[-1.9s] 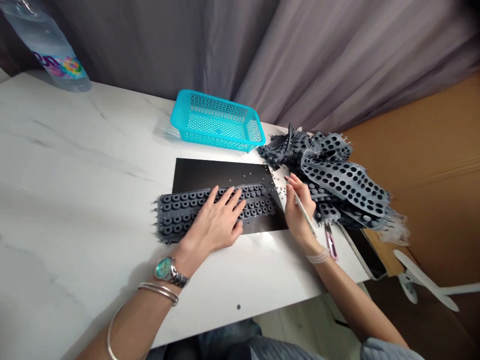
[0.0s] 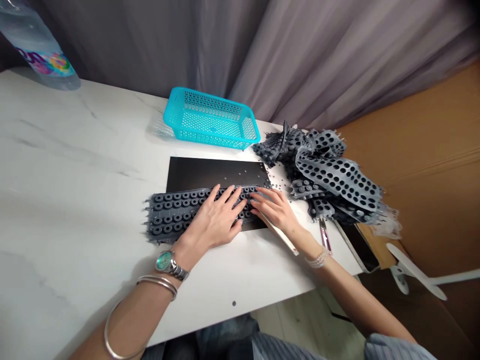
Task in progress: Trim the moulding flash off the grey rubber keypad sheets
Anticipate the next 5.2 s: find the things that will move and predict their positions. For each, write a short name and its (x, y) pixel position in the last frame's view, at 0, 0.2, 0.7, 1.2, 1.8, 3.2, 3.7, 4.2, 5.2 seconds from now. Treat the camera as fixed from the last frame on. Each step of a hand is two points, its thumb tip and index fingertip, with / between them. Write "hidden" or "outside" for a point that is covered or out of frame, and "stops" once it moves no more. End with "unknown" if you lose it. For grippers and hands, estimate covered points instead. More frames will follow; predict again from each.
grey rubber keypad sheet with ring-shaped keys: (209, 210) (209, 210) (209, 210) (209, 210) (209, 210) (209, 210) (209, 210) (209, 210) (218, 210)
white pen-shaped trimming tool: (281, 234) (279, 234) (275, 234) (295, 219) (286, 234) (287, 234) (282, 233) (310, 223) (281, 193)
right hand: (253, 209)/(249, 205) (254, 210)/(248, 205) (254, 210)/(248, 205) (275, 197)/(272, 192) (260, 209)/(257, 204) (265, 208)/(262, 205) (261, 207)/(257, 202) (301, 201)/(296, 192) (269, 179)/(277, 189)

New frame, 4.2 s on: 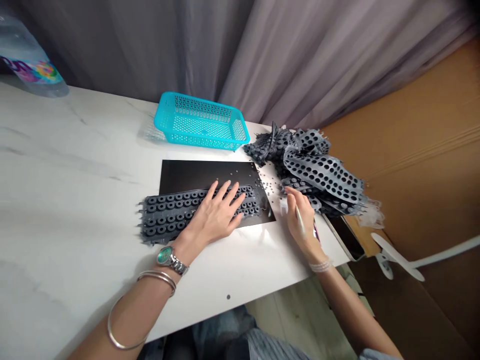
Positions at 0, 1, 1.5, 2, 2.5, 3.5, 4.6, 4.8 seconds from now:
grey rubber keypad sheet with ring-shaped keys: (203, 211) (211, 209) (210, 208) (209, 209) (268, 167) (184, 182) (84, 134) (80, 140)
white pen-shaped trimming tool: (299, 218) (271, 191) (266, 197) (269, 195) (334, 182) (245, 165) (157, 142) (186, 167)
left hand: (241, 211)/(245, 194) (148, 191)/(142, 200) (143, 203)/(147, 205) (150, 191)/(150, 194) (207, 134)/(205, 136) (116, 161)/(123, 165) unknown
right hand: (289, 198)/(285, 190) (260, 178)/(267, 187) (252, 188)/(262, 190) (257, 185)/(267, 189) (327, 161)/(333, 173) (234, 161)/(243, 165) (156, 137)/(160, 138) (180, 156)/(182, 155)

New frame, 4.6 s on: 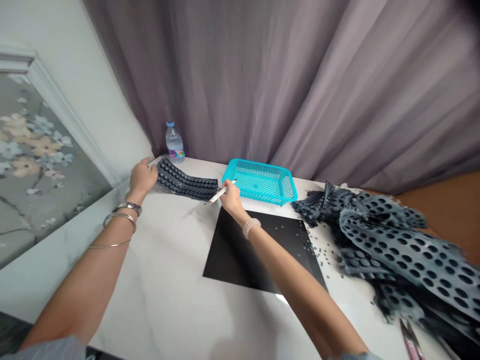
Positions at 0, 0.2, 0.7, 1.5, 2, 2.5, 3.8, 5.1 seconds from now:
white pen-shaped trimming tool: (221, 192) (238, 214) (321, 280) (292, 272) (329, 302) (275, 268) outside (279, 236)
right hand: (222, 189)/(224, 190) (234, 204)/(236, 204) (308, 256)/(317, 267) (287, 264)/(287, 258) (333, 288)/(324, 268) (278, 261)/(279, 253) outside/(338, 318) (288, 234)/(287, 229)

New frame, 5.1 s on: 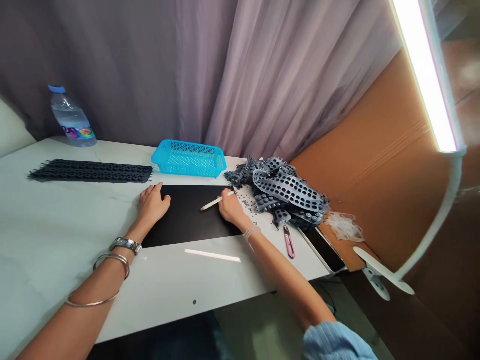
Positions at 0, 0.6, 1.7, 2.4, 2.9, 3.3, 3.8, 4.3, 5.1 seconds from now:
grey rubber keypad sheet with round buttons: hidden hidden hidden (310, 174) (247, 212) (236, 207) (188, 217) (183, 214) (176, 211)
white pen-shaped trimming tool: (215, 202) (213, 331) (283, 224) (313, 196) (364, 148) (354, 174) (291, 190) (262, 197) (244, 221)
left hand: (167, 194)/(162, 182) (161, 191)/(164, 181) (160, 187)/(162, 182) unknown
right hand: (221, 198)/(221, 196) (196, 317)/(193, 302) (280, 210)/(277, 213) (325, 146)/(322, 156) (298, 154)/(298, 161) (298, 169)/(298, 178) (232, 190)/(236, 194) (248, 183)/(243, 184) (228, 209)/(224, 205)

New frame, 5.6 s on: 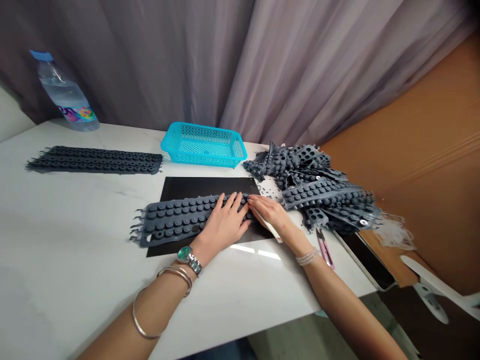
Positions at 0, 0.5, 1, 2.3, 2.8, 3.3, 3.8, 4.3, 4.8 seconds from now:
white pen-shaped trimming tool: (270, 227) (269, 226) (274, 217) (275, 239) (292, 214) (277, 237) (274, 236) (272, 240) (283, 222)
left hand: (250, 219)/(249, 203) (250, 220)/(249, 204) (250, 219)/(252, 202) (248, 233)/(247, 210) (247, 233)/(248, 208) (245, 227)/(248, 207) (245, 227)/(246, 207) (245, 227)/(245, 209) (244, 223)/(247, 205)
right hand: (252, 207)/(245, 205) (251, 206)/(243, 203) (257, 200)/(252, 194) (254, 219)/(244, 211) (275, 197)/(268, 189) (255, 216)/(247, 210) (255, 217)/(246, 212) (252, 217)/(241, 211) (268, 200)/(263, 190)

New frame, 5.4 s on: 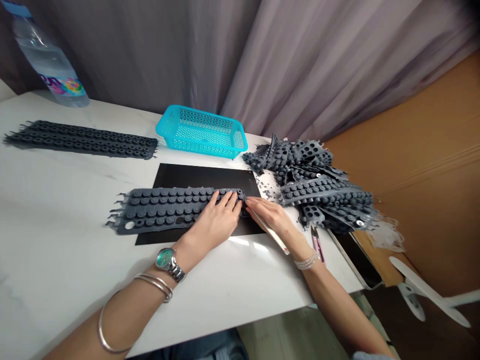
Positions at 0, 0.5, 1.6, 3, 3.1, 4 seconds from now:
white pen-shaped trimming tool: (273, 234) (268, 235) (268, 232) (267, 232) (267, 232) (278, 216)
right hand: (251, 210)/(243, 205) (247, 210)/(242, 208) (247, 209)/(241, 204) (246, 210)/(240, 204) (246, 209)/(240, 204) (264, 193)/(259, 187)

